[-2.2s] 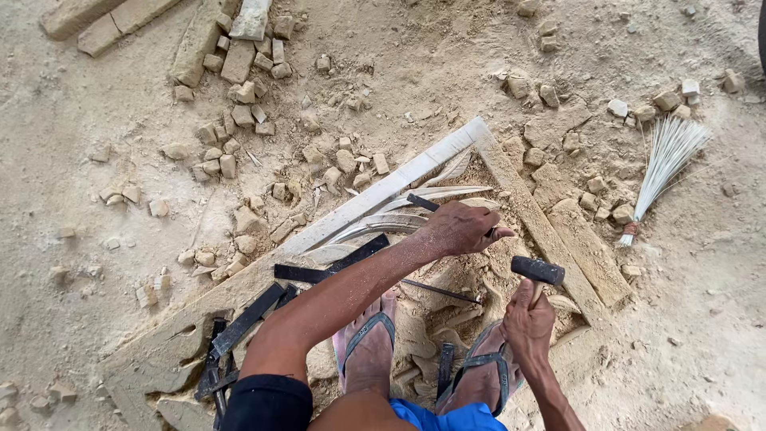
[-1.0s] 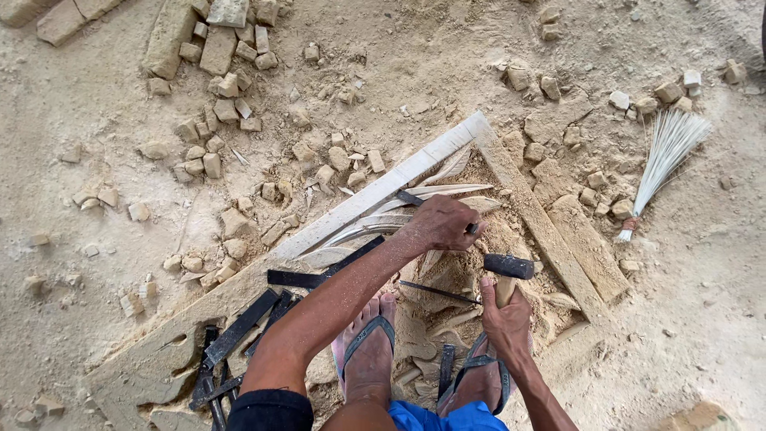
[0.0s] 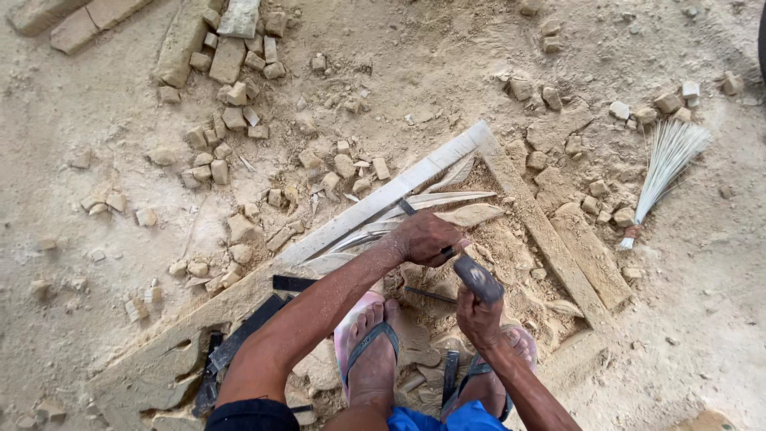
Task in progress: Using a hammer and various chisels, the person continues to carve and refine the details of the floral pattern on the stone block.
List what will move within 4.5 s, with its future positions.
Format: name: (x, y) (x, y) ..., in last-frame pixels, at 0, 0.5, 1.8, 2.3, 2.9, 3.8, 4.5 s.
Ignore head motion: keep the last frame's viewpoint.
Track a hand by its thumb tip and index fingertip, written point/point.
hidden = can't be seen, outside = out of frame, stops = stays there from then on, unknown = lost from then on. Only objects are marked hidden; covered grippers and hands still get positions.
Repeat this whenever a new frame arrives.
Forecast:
small sledge hammer with wooden handle: (478, 280) (534, 241) (468, 288) (450, 286) (459, 295) (516, 218) (482, 155)
flat steel chisel: (425, 229) (444, 207) (416, 232) (411, 230) (409, 233) (438, 195) (427, 188)
left hand: (465, 251)/(449, 253) (496, 209)/(480, 218) (406, 222)/(417, 231) (447, 264)/(433, 261) (444, 263)/(434, 264) (485, 187)/(474, 199) (465, 172)/(460, 179)
right hand: (462, 291)/(460, 293) (532, 254)/(506, 270) (455, 300)/(465, 303) (445, 300)/(456, 290) (447, 307)/(461, 300) (510, 230)/(491, 245) (492, 159)/(485, 193)

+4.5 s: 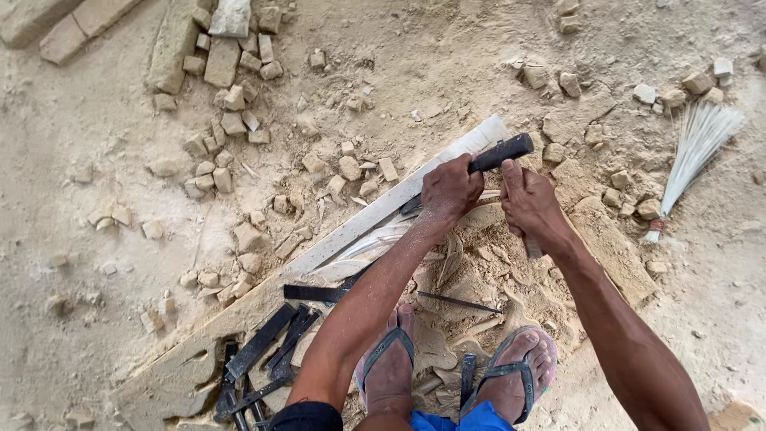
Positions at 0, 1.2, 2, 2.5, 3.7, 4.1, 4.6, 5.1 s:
small sledge hammer with wooden handle: (503, 157) (565, 170) (572, 223) (484, 281) (473, 246) (451, 259) (561, 239) (540, 230)
flat steel chisel: (440, 189) (462, 184) (468, 202) (439, 235) (417, 217) (411, 222) (476, 203) (462, 213)
left hand: (482, 171)/(476, 178) (510, 162)/(499, 182) (504, 208)/(500, 214) (475, 269)/(465, 264) (461, 221)/(446, 232) (459, 231)/(441, 239) (532, 203)/(511, 213) (505, 228)/(493, 230)
right hand: (514, 162)/(506, 198) (550, 186)/(525, 215) (554, 239)/(528, 260) (482, 295)/(475, 305) (469, 271)/(477, 279) (448, 276)/(462, 278) (547, 253)/(529, 275) (527, 247)/(506, 268)

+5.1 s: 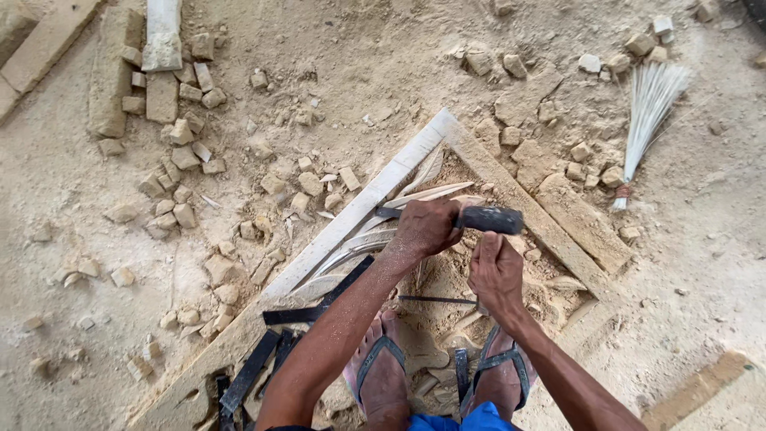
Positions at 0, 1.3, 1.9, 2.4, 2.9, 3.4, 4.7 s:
small sledge hammer with wooden handle: (492, 223) (456, 278) (611, 287) (670, 260) (643, 263) stops
white bristle hand broom: (644, 126) (644, 126) (644, 126) (644, 126) (639, 108) (618, 182) (412, 181)
flat steel chisel: (418, 215) (397, 245) (344, 279) (300, 280) (240, 365) outside outside
left hand: (464, 222)/(454, 227) (441, 275)/(429, 273) (373, 297)/(356, 274) (326, 285)/(316, 285) (257, 368)/(240, 364) (250, 418)/(243, 402) outside
right hand: (487, 239)/(472, 262) (454, 299)/(454, 315) (589, 297)/(584, 314) (687, 275)/(675, 289) (601, 165)/(641, 170) (584, 167)/(599, 171) (399, 213)/(405, 227)

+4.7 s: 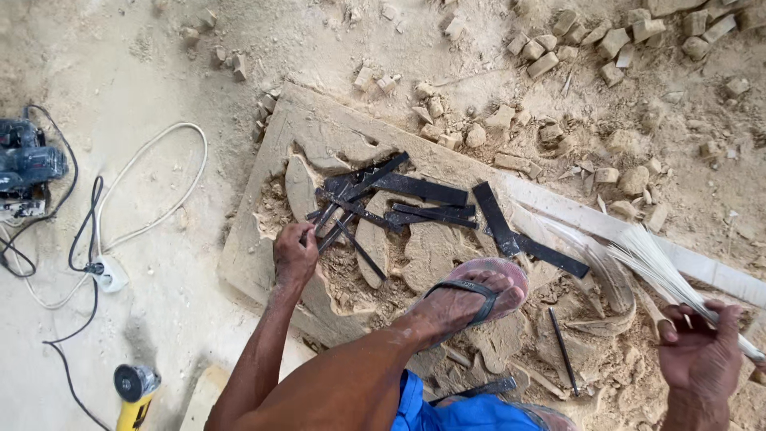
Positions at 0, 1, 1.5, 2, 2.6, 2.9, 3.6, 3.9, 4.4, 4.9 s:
white bristle hand broom: (676, 285) (664, 312) (664, 328) (667, 340) (667, 346) (682, 369) outside outside (631, 380) outside
wide black flat chisel: (416, 188) (416, 188) (416, 188) (423, 180) (400, 141) (403, 149) stops
long dark flat chisel: (481, 390) (481, 390) (481, 390) (481, 390) (481, 390) (481, 390) (481, 390) (482, 394) (515, 314) (600, 330)
left hand: (311, 238)/(314, 233) (382, 194)/(383, 165) (363, 180)/(367, 169) (411, 189)/(415, 176) (393, 159)/(403, 148) (452, 213)/(462, 203) (578, 405)/(558, 395) (541, 426)/(540, 421) (565, 341)/(579, 360) (632, 341)/(625, 325)
right hand: (735, 308)/(709, 315) (707, 336)/(690, 339) (705, 346)/(697, 350) (718, 356)/(702, 353) (729, 361)/(712, 359) (762, 396)/(748, 392) outside outside outside outside

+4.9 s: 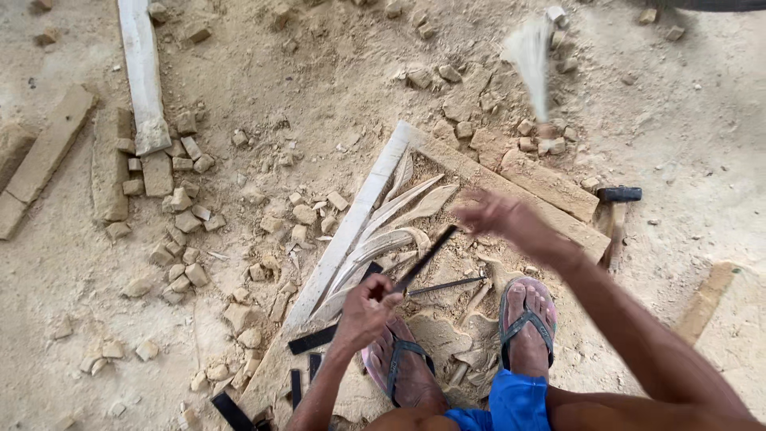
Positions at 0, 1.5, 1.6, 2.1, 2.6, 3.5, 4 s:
small sledge hammer with wooden handle: (619, 199) (624, 181) (643, 152) (614, 170) (638, 188) (627, 176) (597, 152)
long dark flat chisel: (419, 265) (522, 207) (523, 194) (504, 184) (504, 185) (510, 176) (509, 174)
left hand: (403, 298)/(391, 297) (584, 180)/(568, 191) (582, 181)/(581, 179) (553, 174)/(547, 169) (574, 176)/(544, 172) (570, 152)/(558, 161) (562, 147)/(552, 155)
right hand: (487, 199)/(478, 189) (624, 179)/(641, 193) (636, 169)/(646, 184) (600, 182)/(607, 192) (618, 194)/(637, 217) (656, 170)/(612, 188) (627, 141)/(598, 175)

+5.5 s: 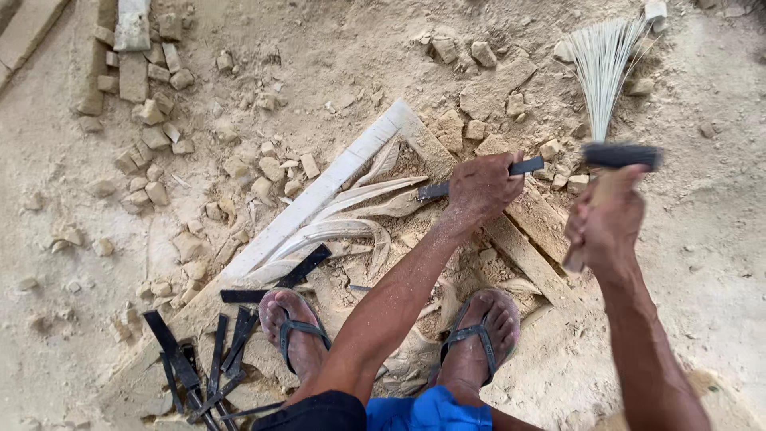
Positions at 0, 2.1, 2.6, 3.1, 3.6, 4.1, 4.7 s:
small sledge hammer with wooden handle: (620, 160) (529, 131) (533, 166) (599, 259) (604, 252) (617, 221) (599, 197)
long dark flat chisel: (481, 178) (449, 172) (453, 208) (517, 210) (512, 205) (511, 201) (497, 195)
left hand: (521, 147)/(520, 159) (451, 223)/(458, 196) (495, 185)/(489, 198) (569, 227)/(564, 213) (564, 218)/(555, 211) (564, 205)/(548, 197) (556, 196)/(544, 184)
right hand: (630, 176)/(584, 204) (546, 136)/(527, 180) (543, 172)/(525, 213) (608, 269)/(565, 286) (616, 264)/(570, 279) (630, 235)/(583, 251) (618, 202)/(584, 233)

